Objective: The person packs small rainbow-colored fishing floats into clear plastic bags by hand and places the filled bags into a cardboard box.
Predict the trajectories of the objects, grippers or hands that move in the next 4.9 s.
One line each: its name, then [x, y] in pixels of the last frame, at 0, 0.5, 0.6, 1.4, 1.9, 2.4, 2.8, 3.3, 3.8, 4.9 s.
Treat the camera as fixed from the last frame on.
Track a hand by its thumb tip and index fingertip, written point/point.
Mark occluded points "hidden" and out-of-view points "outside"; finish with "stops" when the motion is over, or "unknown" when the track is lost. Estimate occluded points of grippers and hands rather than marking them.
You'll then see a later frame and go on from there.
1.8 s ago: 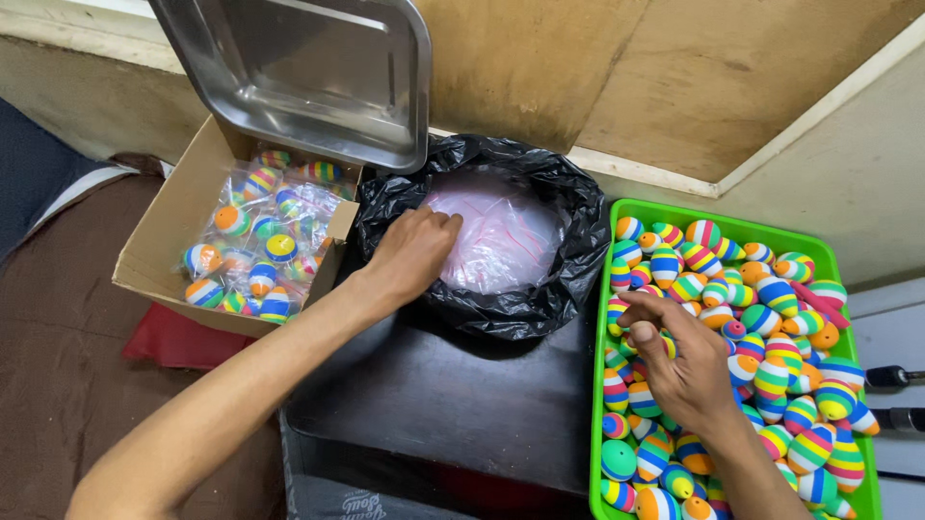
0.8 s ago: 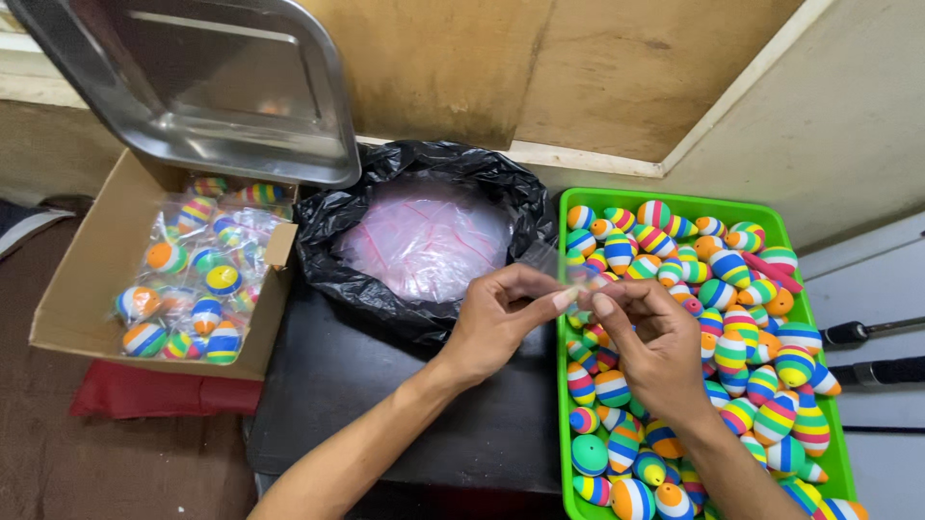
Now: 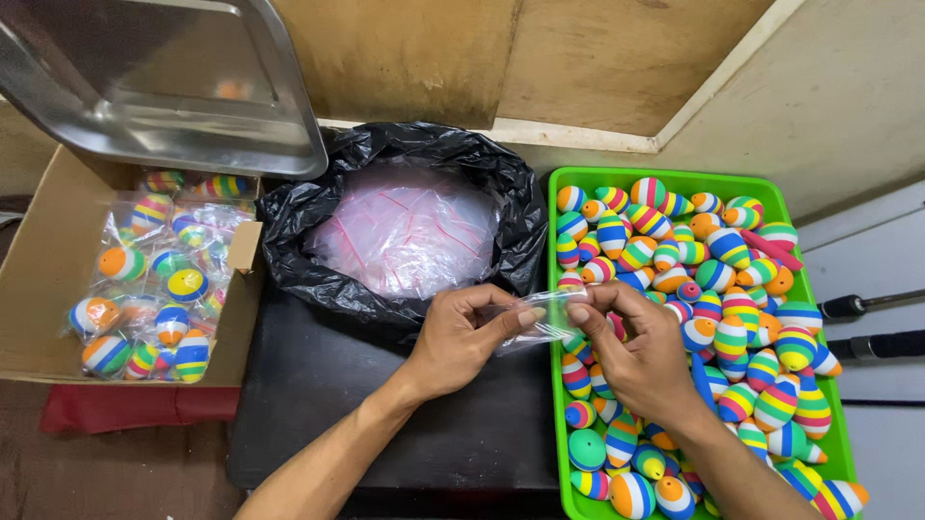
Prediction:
small clear zip bag: [541, 318] [548, 321] [549, 314] [553, 315] [534, 335] [534, 343] [539, 339] [527, 330] [526, 335] [518, 359]
left hand: [533, 311]/[533, 309] [531, 310]/[538, 328] [527, 307]/[534, 324] [535, 310]/[546, 314] [570, 368]/[557, 307] [559, 350]/[554, 311] [567, 359]/[556, 305] [560, 350]/[546, 293] [552, 355]/[548, 299] [522, 322]/[561, 350]
right hand: [573, 305]/[567, 303] [596, 288]/[581, 332] [600, 286]/[575, 319] [568, 318]/[572, 316] [564, 333]/[543, 322] [550, 365]/[538, 347] [549, 369]/[536, 338] [640, 266]/[630, 249] [634, 259]/[638, 232] [564, 336]/[557, 321]

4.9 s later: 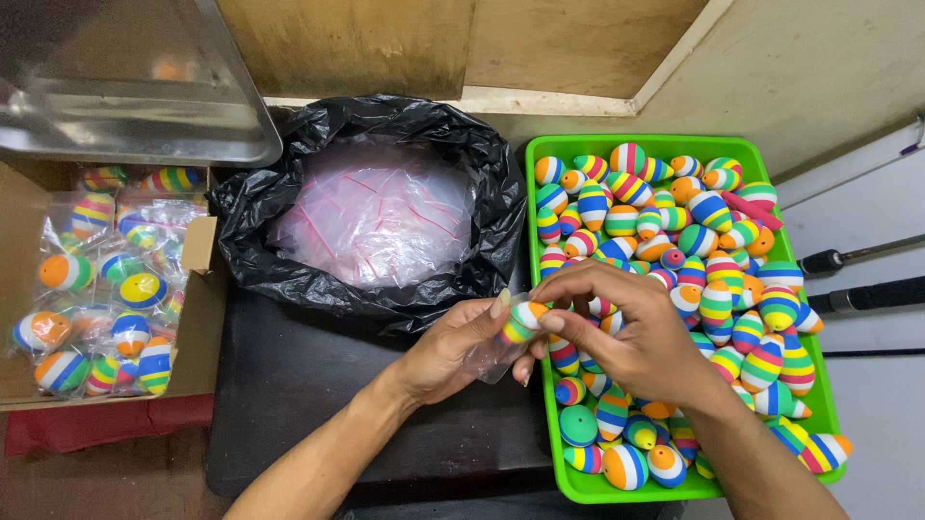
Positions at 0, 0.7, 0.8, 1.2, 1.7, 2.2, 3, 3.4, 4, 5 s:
small clear zip bag: [500, 344] [515, 340] [514, 339] [518, 320] [531, 315] [530, 308] [528, 316] [528, 313] [531, 325] [536, 301]
small orange-tipped striped float: [523, 322] [508, 350] [505, 353] [504, 337] [512, 331] [509, 321] [525, 323] [523, 319] [529, 333] [525, 316]
left hand: [502, 305]/[544, 330] [507, 306]/[555, 344] [508, 307]/[549, 351] [536, 348]/[553, 341] [535, 348]/[558, 321] [534, 338]/[538, 300] [514, 303]/[525, 298] [515, 304]/[526, 301] [521, 309]/[535, 306] [542, 336]/[534, 302]
right hand: [546, 318]/[538, 302] [523, 328]/[522, 322] [524, 328]/[514, 326] [540, 329]/[538, 330] [561, 320]/[566, 323] [567, 311]/[567, 301] [557, 309]/[561, 293] [552, 309]/[550, 293] [536, 313]/[528, 318] [573, 297]/[567, 294]

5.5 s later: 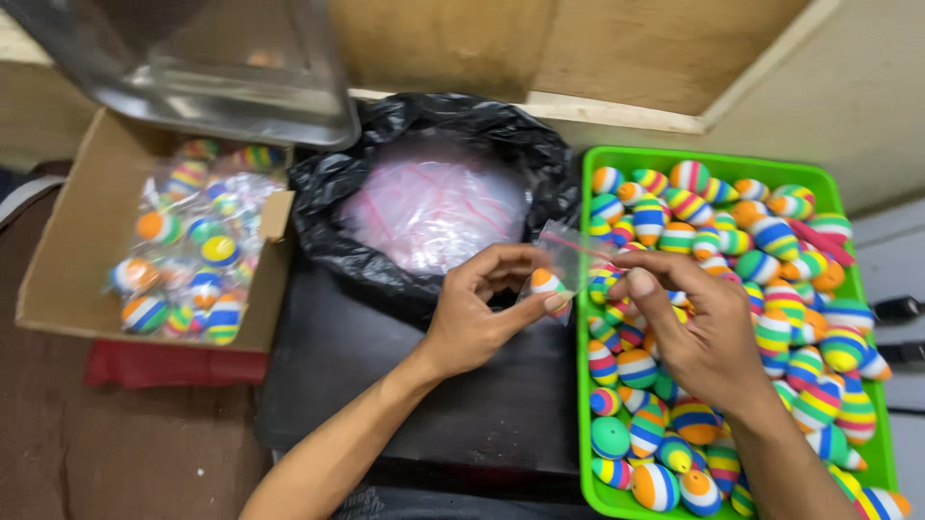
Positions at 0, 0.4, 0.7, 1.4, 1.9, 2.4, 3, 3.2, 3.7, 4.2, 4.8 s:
small clear zip bag: [565, 264] [460, 246] [224, 199] [267, 185] [278, 188] hidden hidden hidden hidden hidden hidden
small orange-tipped striped float: [548, 285] [450, 268] [223, 224] [278, 188] [291, 189] [284, 187] [271, 185] [271, 185] [271, 185] hidden hidden
larger clear zip bag: hidden hidden hidden hidden hidden hidden hidden hidden [360, 216] [409, 145] [585, 219]
left hand: [558, 301]/[546, 260] [452, 282]/[430, 230] [236, 234]/[186, 222] [274, 166]/[249, 175] [287, 179]/[273, 186] [267, 183]/[261, 185] [368, 248]/[377, 256] [365, 240]/[386, 228] [370, 210]/[374, 209] [385, 175]/[371, 173] [589, 245]/[578, 233]
right hand: [636, 277]/[615, 262] [615, 287]/[608, 269] [616, 285]/[610, 266] [619, 279]/[615, 261] [616, 287]/[610, 271] [605, 292]/[600, 277] [600, 302]/[590, 280] [599, 304]/[592, 282] [600, 304]/[593, 282] [601, 298]/[591, 280] [629, 281]/[624, 259]

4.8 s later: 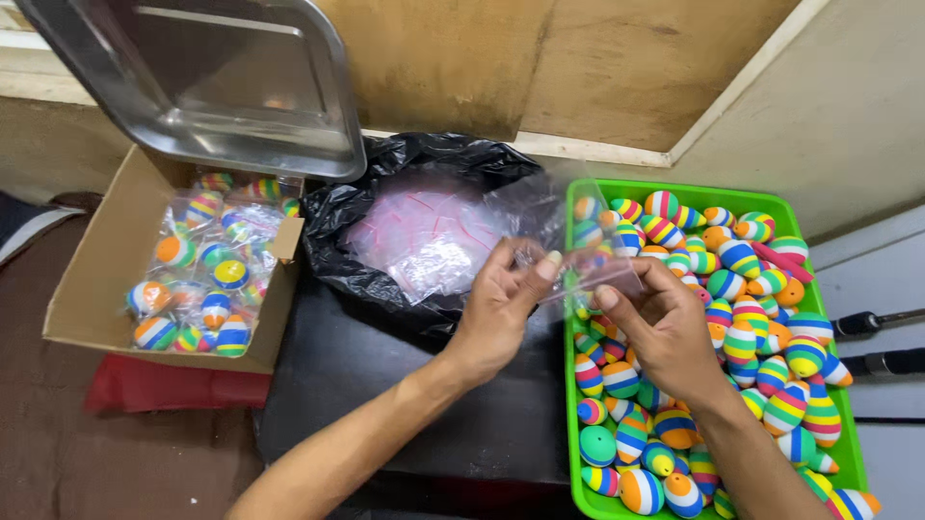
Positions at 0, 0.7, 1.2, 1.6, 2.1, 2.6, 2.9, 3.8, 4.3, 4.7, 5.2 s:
larger clear zip bag: [561, 238] [559, 292] [561, 311] [558, 297] [554, 285] [546, 303] [544, 309] [546, 329] [541, 336] [542, 338] [512, 353]
green-ended striped float: hidden hidden hidden hidden hidden hidden hidden [669, 389] [669, 389] [669, 389] [647, 381]
left hand: [564, 260]/[555, 250] [542, 293]/[544, 284] [532, 301]/[534, 314] [523, 298]/[526, 309] [523, 291]/[524, 306] [533, 307]/[489, 238] [574, 366]/[543, 267] [576, 380]/[552, 286] [549, 396]/[558, 299] [520, 358]/[571, 315] [496, 312]/[574, 321]
right hand: [602, 293]/[597, 274] [600, 281]/[595, 284] [617, 277]/[608, 322] [597, 289]/[592, 301] [625, 288]/[625, 261] [598, 288]/[586, 298] [575, 300]/[556, 307] [672, 291]/[618, 272] [767, 311]/[762, 303] [713, 389]/[707, 367] [620, 392]/[611, 359]

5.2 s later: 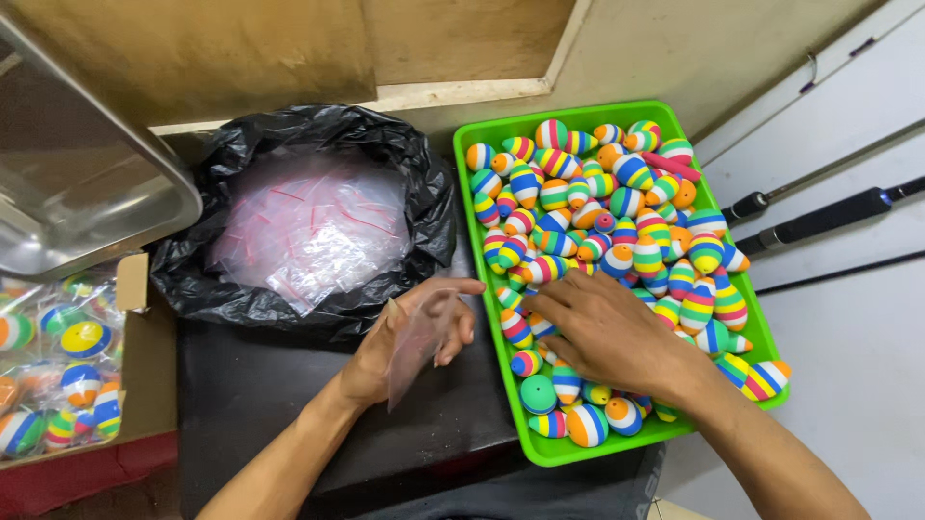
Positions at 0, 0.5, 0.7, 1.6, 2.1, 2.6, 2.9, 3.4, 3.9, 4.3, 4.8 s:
larger clear zip bag: [419, 338] [409, 327] [408, 329] [418, 344] [420, 349] [421, 352] [455, 314] [470, 315] [460, 287] [456, 292] [449, 292]
green-ended striped float: [563, 323] [544, 321] [538, 294] [458, 298] [450, 321] [426, 356] [453, 323] [457, 349] [454, 335] [460, 329] [448, 309]
left hand: [384, 303]/[481, 282] [353, 311]/[475, 274] [390, 307]/[480, 291] [428, 324]/[477, 330] [430, 326]/[469, 340] [431, 319]/[462, 351] [458, 337]/[487, 306] [466, 320]/[498, 304] [447, 304]/[487, 275] [482, 348]/[476, 275] [430, 279]/[434, 268]
right hand: [544, 339]/[529, 309] [540, 329]/[529, 303] [529, 304]/[515, 277] [472, 306]/[462, 278] [460, 339]/[444, 300] [447, 360]/[451, 323] [475, 312]/[474, 291] [489, 280]/[492, 261] [501, 261]/[505, 207] [503, 267]/[509, 206] [491, 281]/[484, 232]

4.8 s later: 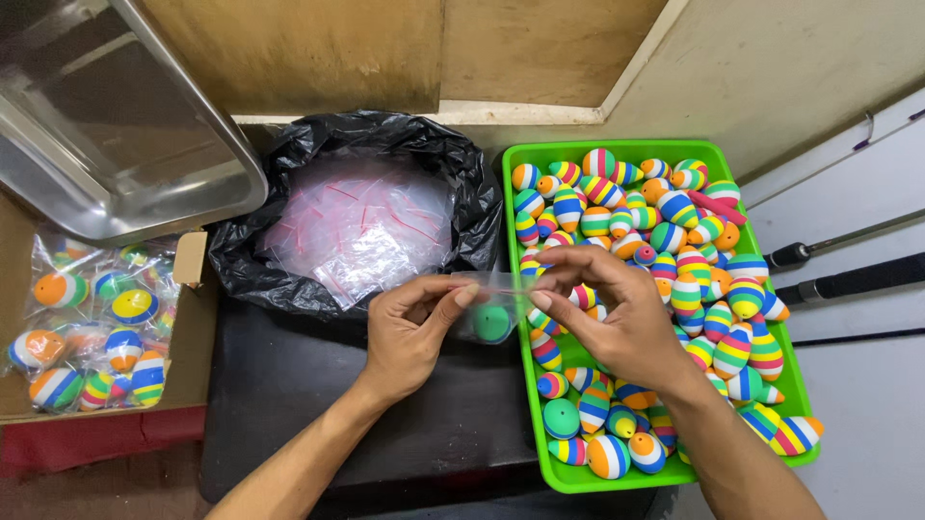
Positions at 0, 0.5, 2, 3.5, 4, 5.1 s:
larger clear zip bag: [493, 306] [491, 319] [493, 338] [495, 293] [331, 298] [102, 325]
green-ended striped float: [491, 322] [492, 336] [493, 347] [479, 327] [316, 342] hidden
left hand: [475, 291]/[479, 281] [485, 304]/[484, 295] [488, 311]/[496, 312] [504, 346]/[490, 268] [342, 357]/[306, 263] [120, 374]/[116, 310]
right hand: [536, 300]/[535, 252] [518, 311]/[509, 287] [504, 320]/[497, 323] [555, 271]/[551, 256] [558, 272]/[566, 226] [549, 267]/[556, 229]

